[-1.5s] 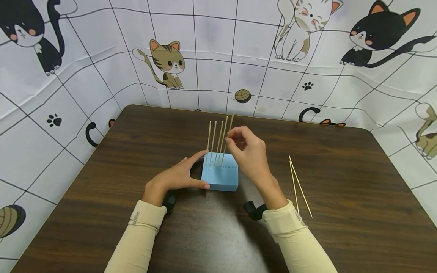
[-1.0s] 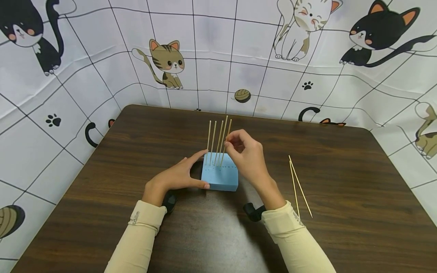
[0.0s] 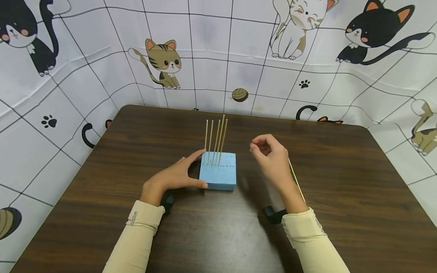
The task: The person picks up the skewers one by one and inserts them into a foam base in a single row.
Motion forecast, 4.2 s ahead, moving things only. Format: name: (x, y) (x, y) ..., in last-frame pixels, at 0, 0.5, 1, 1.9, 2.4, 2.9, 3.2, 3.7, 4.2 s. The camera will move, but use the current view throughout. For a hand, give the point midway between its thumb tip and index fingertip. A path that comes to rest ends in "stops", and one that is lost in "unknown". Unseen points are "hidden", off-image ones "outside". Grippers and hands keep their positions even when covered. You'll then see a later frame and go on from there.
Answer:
thin wooden skewer: (293, 189) (293, 189) (293, 189) (299, 190) (298, 178) (287, 162) (275, 152) (253, 143) (236, 136)
right hand: (249, 144) (278, 155) (289, 177) (294, 183) (292, 170) (283, 152) (273, 144) (252, 134) (236, 130)

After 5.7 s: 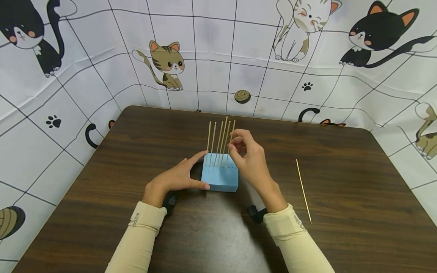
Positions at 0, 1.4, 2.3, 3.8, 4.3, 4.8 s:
thin wooden skewer: (304, 191) hidden (305, 193) (291, 158) (253, 138) (241, 140)
right hand: (229, 140) (271, 150) (298, 177) (285, 150) (250, 136) (236, 139)

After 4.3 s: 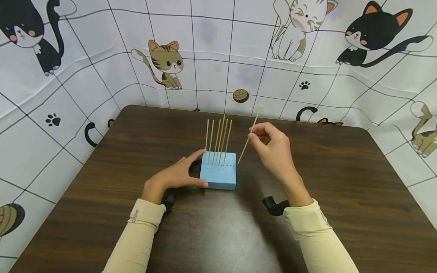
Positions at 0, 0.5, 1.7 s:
thin wooden skewer: (249, 136) (237, 137) hidden
right hand: (248, 134) (234, 137) unknown

